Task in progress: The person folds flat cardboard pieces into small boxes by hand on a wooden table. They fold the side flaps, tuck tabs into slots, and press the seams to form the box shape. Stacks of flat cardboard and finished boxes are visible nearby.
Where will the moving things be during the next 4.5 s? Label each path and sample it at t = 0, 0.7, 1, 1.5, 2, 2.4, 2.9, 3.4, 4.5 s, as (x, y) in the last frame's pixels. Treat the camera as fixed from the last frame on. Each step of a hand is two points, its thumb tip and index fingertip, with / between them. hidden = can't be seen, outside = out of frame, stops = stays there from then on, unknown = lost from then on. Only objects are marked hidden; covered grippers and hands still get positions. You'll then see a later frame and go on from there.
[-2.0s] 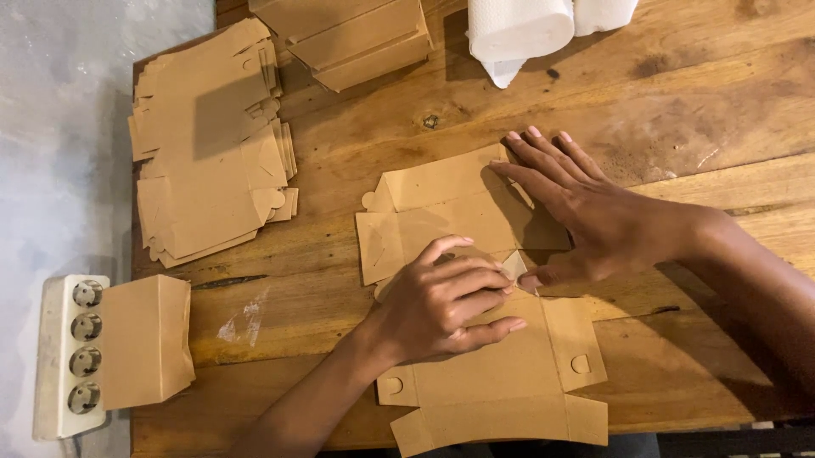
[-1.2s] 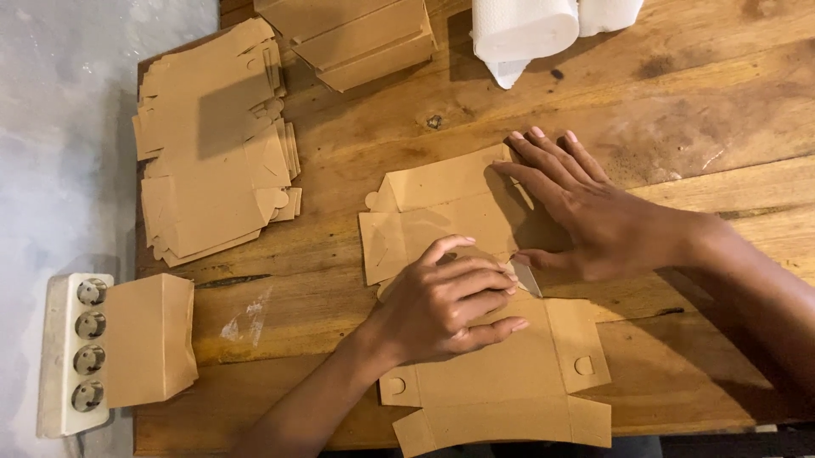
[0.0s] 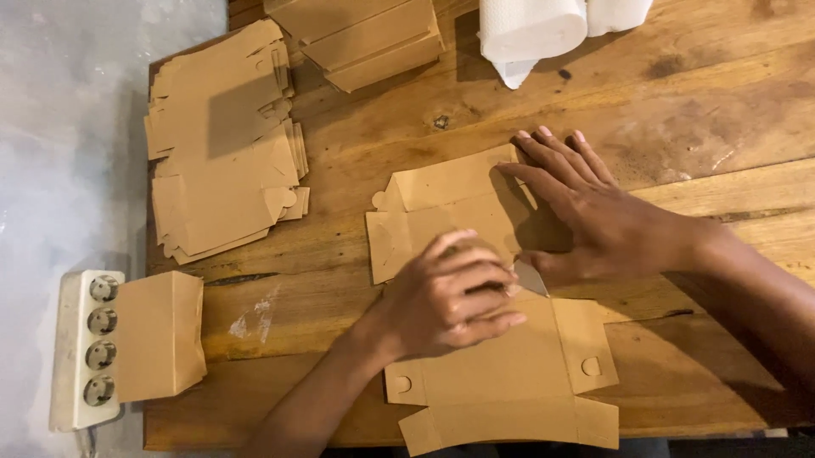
flat cardboard box blank: (484, 295) (482, 304) (480, 305) (481, 302) (482, 301) (480, 303) (488, 311) (490, 316) (481, 291)
left hand: (520, 324)/(512, 302) (396, 320)/(388, 284) (397, 308)/(390, 287) (395, 313)/(369, 309) (374, 299)/(365, 307) (392, 312)/(370, 295) (400, 311)/(388, 294) (431, 309)/(396, 298) (422, 268)/(410, 250)
right hand: (522, 263)/(496, 164) (546, 286)/(496, 166) (539, 289)/(495, 167) (528, 260)/(492, 173) (548, 286)/(491, 173) (540, 286)/(494, 172) (517, 286)/(463, 229) (506, 282)/(462, 256) (496, 292)/(433, 286)

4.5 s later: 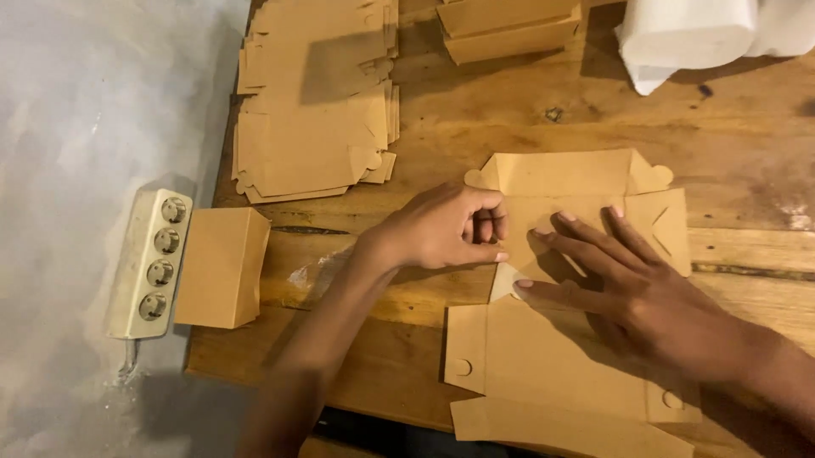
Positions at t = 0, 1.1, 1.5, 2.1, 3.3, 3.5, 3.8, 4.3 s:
left hand: (505, 262)/(496, 242) (499, 281)/(496, 247) (501, 262)/(495, 245) (491, 302)/(496, 248) (495, 294)/(498, 245) (494, 300)/(498, 246) (496, 297)/(498, 245) (510, 275)/(501, 240)
right hand: (584, 305)/(519, 284) (573, 314)/(516, 294) (562, 320)/(513, 294) (569, 323)/(515, 296) (564, 326)/(521, 297) (559, 332)/(519, 299) (561, 328)/(522, 297) (552, 328)/(527, 303)

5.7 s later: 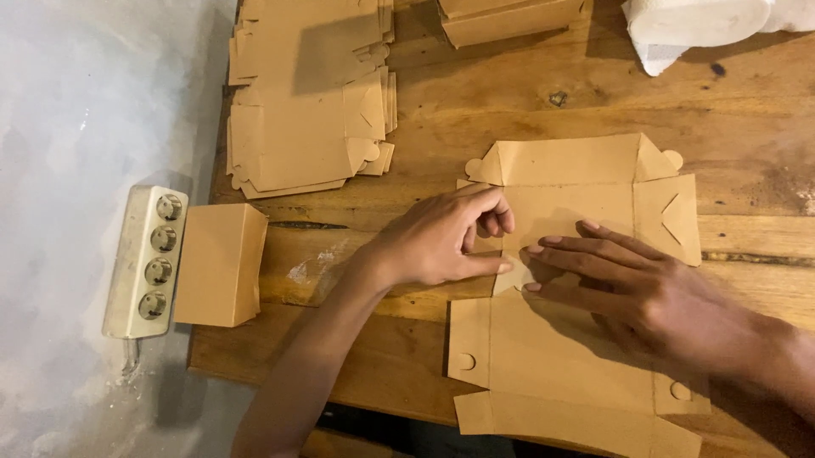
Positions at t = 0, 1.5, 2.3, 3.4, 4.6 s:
flat cardboard box blank: (570, 293) (560, 257) (582, 271) (551, 253) (554, 255)
left hand: (509, 273)/(501, 237) (470, 268)/(402, 218) (667, 275)/(621, 200) (604, 329)/(615, 184) (601, 331)/(619, 188)
right hand: (565, 321)/(527, 286) (700, 252)/(689, 276) (709, 250)/(636, 206) (622, 310)/(615, 202) (621, 287)/(641, 238)

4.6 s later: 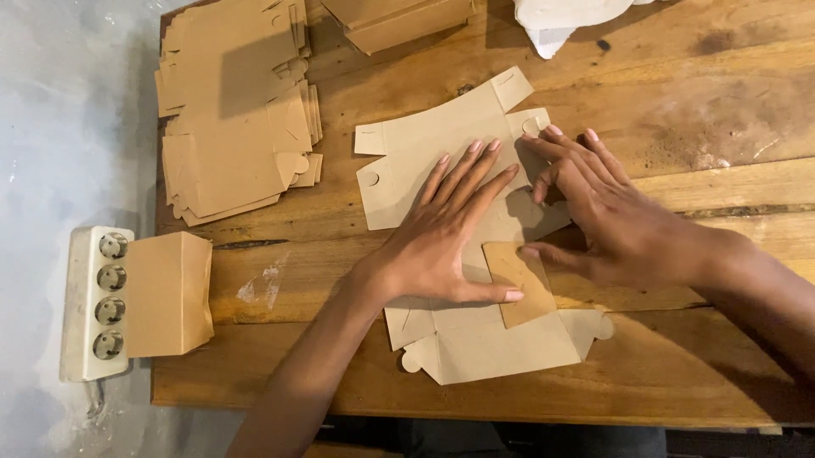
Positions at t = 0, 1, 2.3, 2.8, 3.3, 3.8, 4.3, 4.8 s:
left hand: (520, 299)/(516, 166) (519, 290)/(517, 165) (509, 288)/(502, 261) (509, 288)/(492, 259) stops
right hand: (527, 256)/(540, 208) (528, 275)/(538, 212) (540, 317)/(529, 212) (526, 262)/(537, 206) (523, 286)/(532, 207) (533, 327)/(526, 214) (528, 272)/(529, 196) (528, 264)/(537, 208)

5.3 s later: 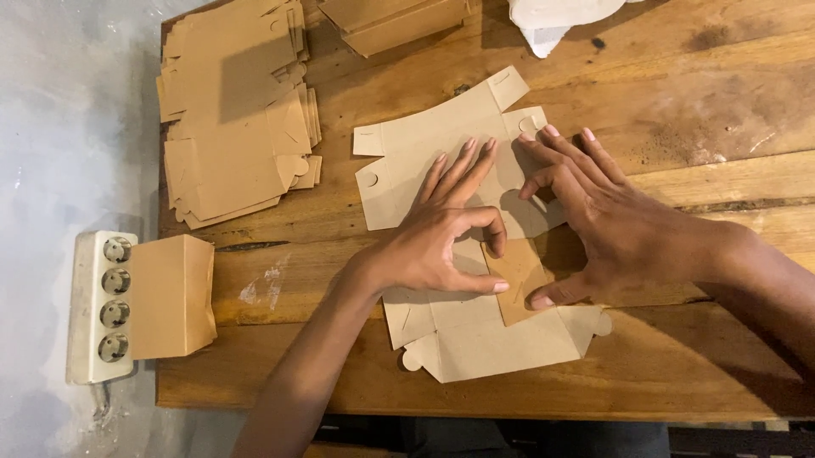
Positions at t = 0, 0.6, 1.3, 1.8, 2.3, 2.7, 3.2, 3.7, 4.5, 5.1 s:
flat cardboard box blank: (467, 234) (468, 235) (469, 238) (433, 276) (442, 259) stops
left hand: (505, 285)/(488, 256) (507, 285)/(488, 256) (378, 304)/(359, 279) (377, 337)/(384, 313) (410, 304)/(431, 282) (439, 346)/(433, 248) (447, 358)/(443, 247) (427, 313)/(433, 250) (442, 351)/(442, 255) (444, 342)/(446, 253)
right hand: (535, 314)/(531, 207) (523, 271)/(528, 212) (545, 301)/(514, 206) (506, 338)/(440, 282) (513, 325)/(435, 306) (507, 320)/(433, 300) (505, 317)/(435, 302) (503, 321)/(437, 298) (505, 320)/(439, 293) (503, 311)/(448, 284)

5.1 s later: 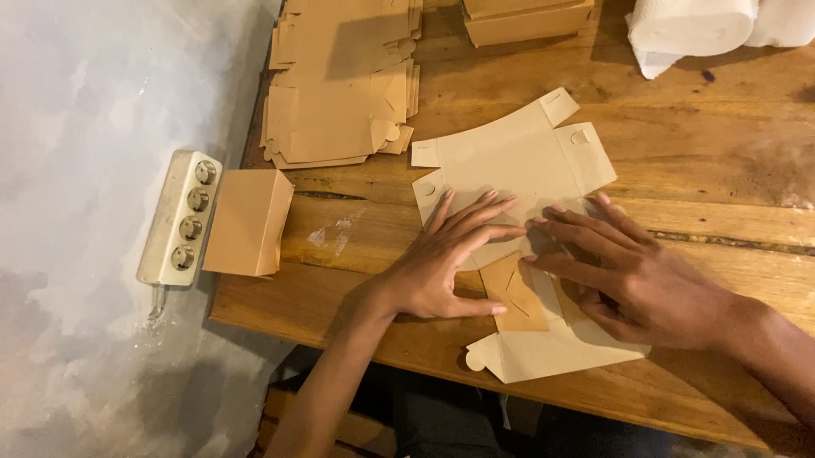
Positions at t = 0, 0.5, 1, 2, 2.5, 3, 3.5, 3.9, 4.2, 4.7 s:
flat cardboard box blank: (521, 239) (527, 238) (530, 239) (532, 237) (532, 242) (531, 239) (530, 239) (530, 241) (533, 246) (557, 282)
left hand: (506, 314)/(525, 233) (496, 285)/(519, 234) (495, 268)/(517, 234) (505, 321)/(522, 238) (497, 276)/(519, 240) (504, 301)/(522, 246) (508, 323)/(523, 234) (494, 271)/(511, 243) (500, 297)/(508, 252) (500, 350)/(495, 319)

